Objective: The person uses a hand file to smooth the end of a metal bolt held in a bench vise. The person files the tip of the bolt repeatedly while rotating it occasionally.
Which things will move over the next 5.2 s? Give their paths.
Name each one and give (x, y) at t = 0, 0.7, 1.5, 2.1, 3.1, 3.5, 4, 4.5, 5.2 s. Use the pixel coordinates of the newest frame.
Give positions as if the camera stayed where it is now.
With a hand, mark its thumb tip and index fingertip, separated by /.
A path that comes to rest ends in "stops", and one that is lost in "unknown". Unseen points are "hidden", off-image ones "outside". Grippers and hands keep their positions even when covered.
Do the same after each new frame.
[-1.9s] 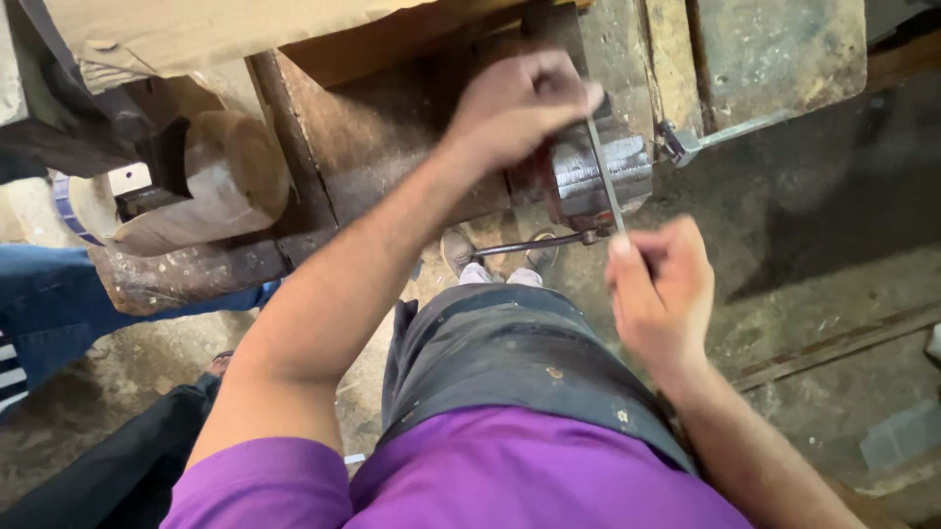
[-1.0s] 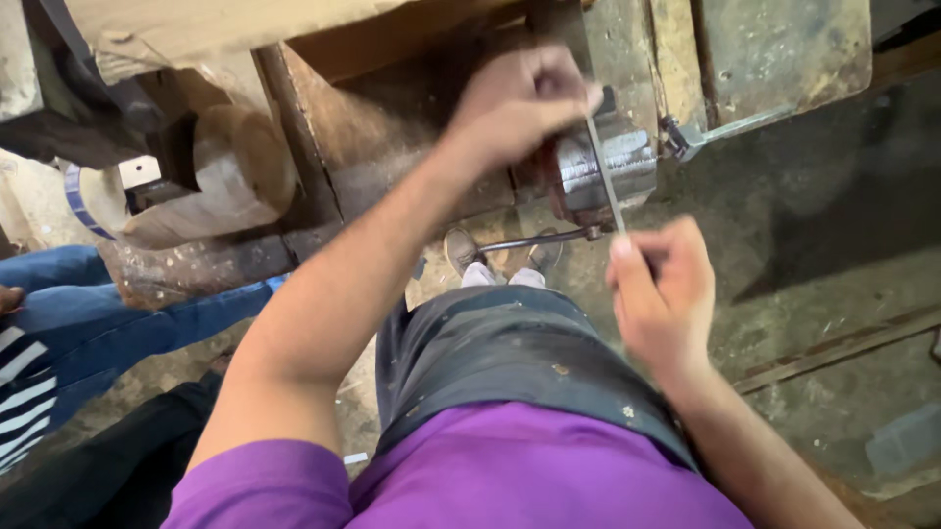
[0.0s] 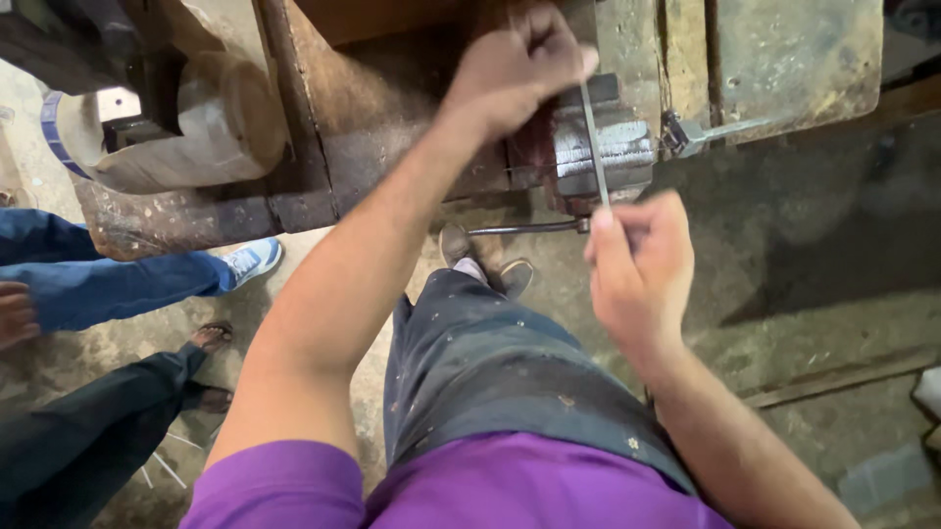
slim metal hand file: (594, 143) (576, 115) (567, 102) (568, 107) (557, 104) (559, 108) (568, 145) (556, 105) (554, 106)
left hand: (591, 55)/(564, 61) (567, 30)/(556, 42) (569, 21)/(568, 28) (569, 20)/(554, 26) (558, 25)/(541, 30) (559, 12)/(550, 14) (564, 56)/(538, 65) (556, 21)/(536, 28) (549, 23)/(528, 34)
right hand: (604, 210)/(618, 219) (584, 186)/(599, 198) (578, 178)/(593, 191) (581, 191)/(596, 202) (572, 185)/(586, 194) (568, 174)/(586, 185) (571, 206)/(589, 217) (568, 180)/(585, 189) (565, 184)/(577, 195)

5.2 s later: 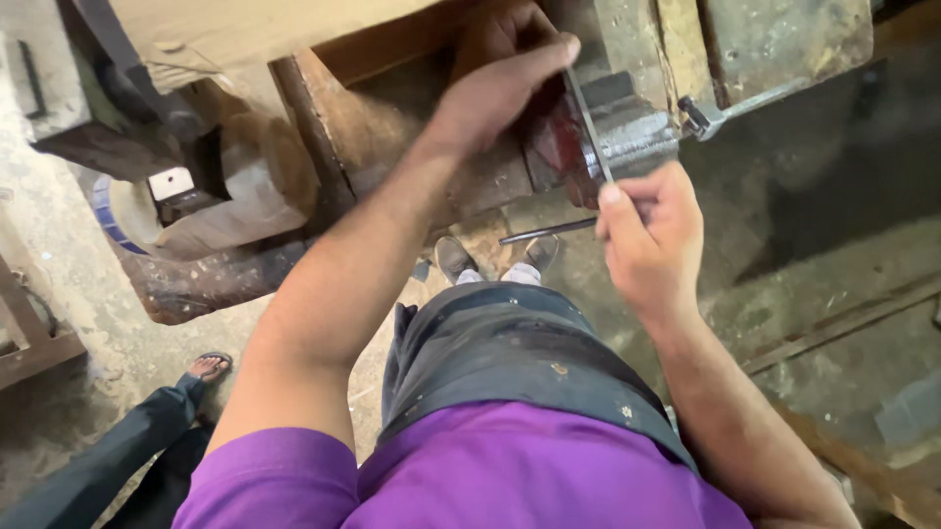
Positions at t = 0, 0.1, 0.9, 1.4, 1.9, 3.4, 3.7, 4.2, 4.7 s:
slim metal hand file: (590, 125) (602, 159) (607, 163) (599, 143) (597, 151) (588, 129) (586, 114) (592, 119) (598, 151)
left hand: (573, 49)/(552, 61) (582, 75)/(559, 86) (596, 91)/(572, 98) (590, 60)/(569, 72) (583, 66)/(558, 79) (580, 49)/(560, 62) (571, 37)/(550, 54) (578, 43)/(551, 71) (583, 184)/(567, 183)
right hand: (611, 196)/(624, 204) (622, 219)/(639, 228) (624, 232)/(641, 238) (618, 214)/(636, 218) (617, 212)/(632, 219) (608, 201)/(623, 208) (610, 186)/(625, 193) (615, 197)/(631, 201) (620, 222)/(640, 230)

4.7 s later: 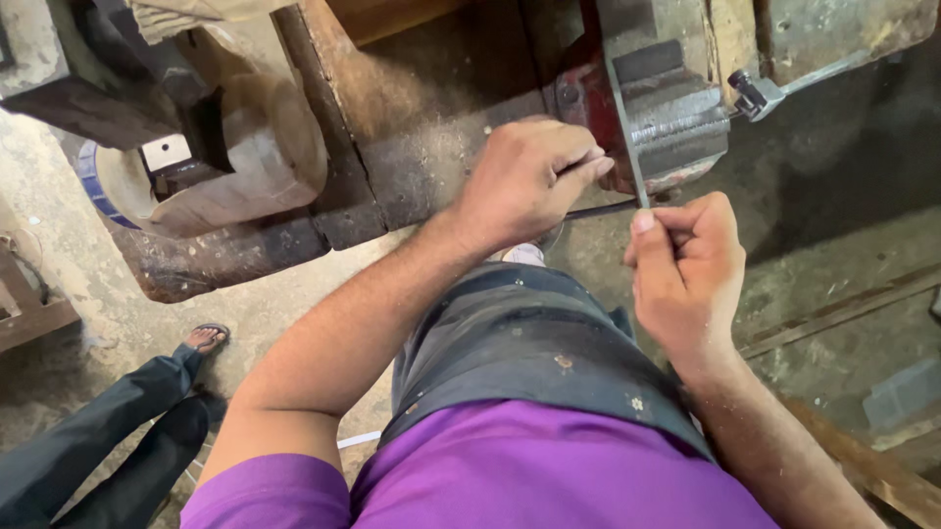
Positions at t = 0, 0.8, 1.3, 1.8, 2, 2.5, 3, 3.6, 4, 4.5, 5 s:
slim metal hand file: (625, 129) (626, 107) (626, 116) (630, 114) (636, 87) (643, 131) (646, 130) (648, 131) (649, 135) (643, 86) (645, 117)
left hand: (607, 165)/(588, 164) (606, 166)/(584, 166) (606, 161)/(580, 164) (609, 163)/(589, 162) (607, 167)/(592, 158) (631, 41)/(610, 54) (631, 38)/(617, 50) (637, 51)/(619, 53) (633, 54)/(616, 60) outside/(617, 5) (636, 28)/(613, 30)
right hand: (644, 210)/(664, 219) (643, 193)/(668, 198) (643, 195)/(659, 203) (645, 195)/(662, 206) (652, 171)/(668, 176) (654, 201)/(676, 205) (654, 196)/(674, 206) (660, 207)/(682, 213) (659, 205)/(683, 213) (658, 171)/(679, 178) (657, 191)/(677, 198)

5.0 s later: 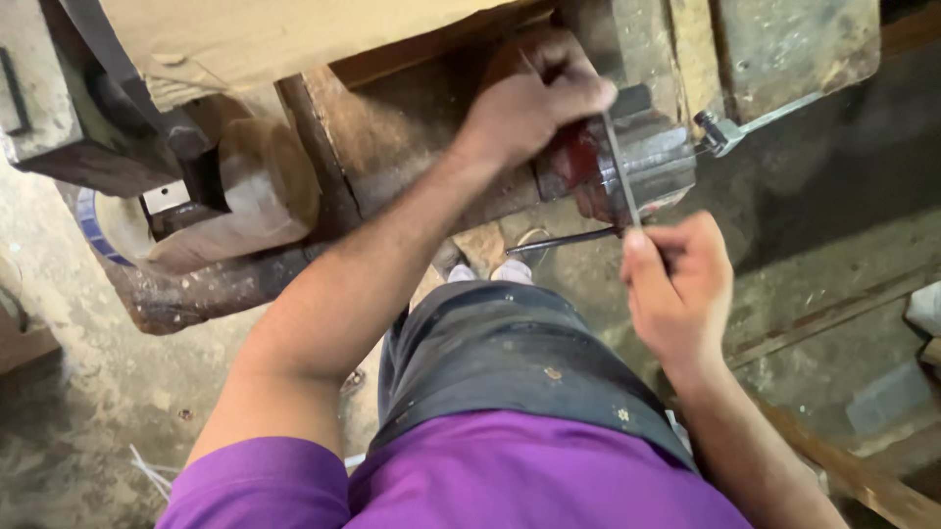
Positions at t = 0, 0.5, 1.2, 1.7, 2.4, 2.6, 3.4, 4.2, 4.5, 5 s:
slim metal hand file: (622, 168) (631, 142) (637, 177) (634, 189) (644, 177) (648, 188) (647, 180) (631, 130) (642, 159) (649, 180)
left hand: (612, 89)/(591, 89) (616, 63)/(600, 66) (624, 99)/(604, 103) (625, 111)/(605, 115) (634, 98)/(613, 99) (644, 120)/(620, 122) (629, 106)/(605, 113) (630, 54)/(610, 60) (645, 82)/(621, 87) (635, 103)/(612, 106)
right hand: (635, 235)/(653, 241) (646, 213)/(663, 220) (645, 240)/(665, 249) (650, 252)/(667, 261) (656, 241)/(673, 247) (664, 261)/(683, 269) (655, 243)/(671, 251) (648, 197)/(662, 208) (655, 230)/(673, 240) (658, 239)/(673, 250)

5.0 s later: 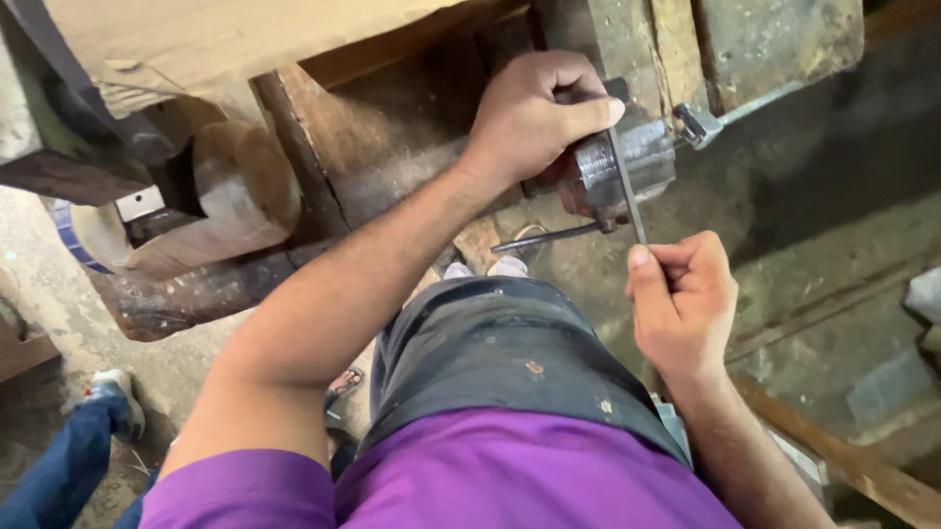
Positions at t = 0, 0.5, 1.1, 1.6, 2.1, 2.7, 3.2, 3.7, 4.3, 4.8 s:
slim metal hand file: (626, 184) (615, 153) (623, 146) (631, 160) (628, 136) (629, 139) (629, 155) (623, 124) (639, 172) (622, 132)
left hand: (608, 108)/(587, 111) (611, 81)/(588, 82) (619, 73)/(602, 64) (613, 90)/(591, 94) (620, 59)/(603, 61) (621, 62)/(599, 65) (621, 78)/(600, 77) (613, 52)/(593, 54) (622, 100)/(600, 96) (623, 56)/(607, 55)
right hand: (637, 242)/(653, 252) (634, 222)/(653, 233) (641, 218)/(660, 227) (644, 230)/(661, 239) (643, 206)/(664, 214) (643, 208)/(663, 216) (644, 221)/(662, 232) (640, 196)/(661, 203) (653, 232)/(669, 244) (643, 201)/(660, 209)

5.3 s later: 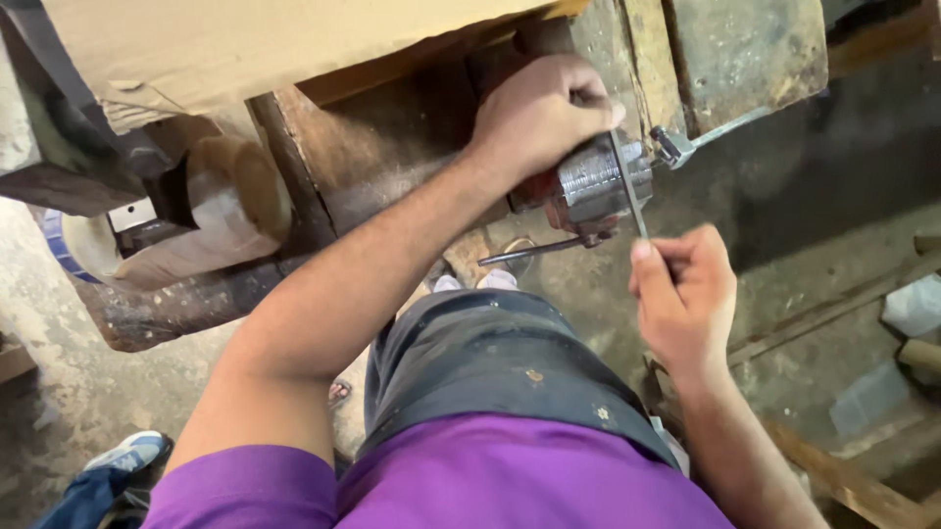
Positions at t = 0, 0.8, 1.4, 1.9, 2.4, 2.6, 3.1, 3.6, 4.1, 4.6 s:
slim metal hand file: (628, 182) (621, 149) (626, 151) (622, 147) (632, 148) (632, 169) (641, 192) (632, 164) (632, 178) (628, 148)
left hand: (608, 117)/(587, 112) (623, 85)/(604, 88) (615, 79)/(598, 72) (613, 84)/(586, 82) (621, 75)/(603, 72) (626, 99)/(605, 94) (622, 121)/(604, 119) (627, 92)/(605, 93) (632, 101)/(608, 100) (621, 76)/(606, 74)
right hand: (640, 237)/(654, 250) (639, 217)/(656, 229) (640, 212)/(658, 223) (639, 208)/(652, 221) (643, 206)/(662, 217) (647, 233)/(664, 244) (648, 246)/(666, 259) (648, 225)/(665, 235) (647, 239)/(662, 250) (644, 214)/(660, 224)

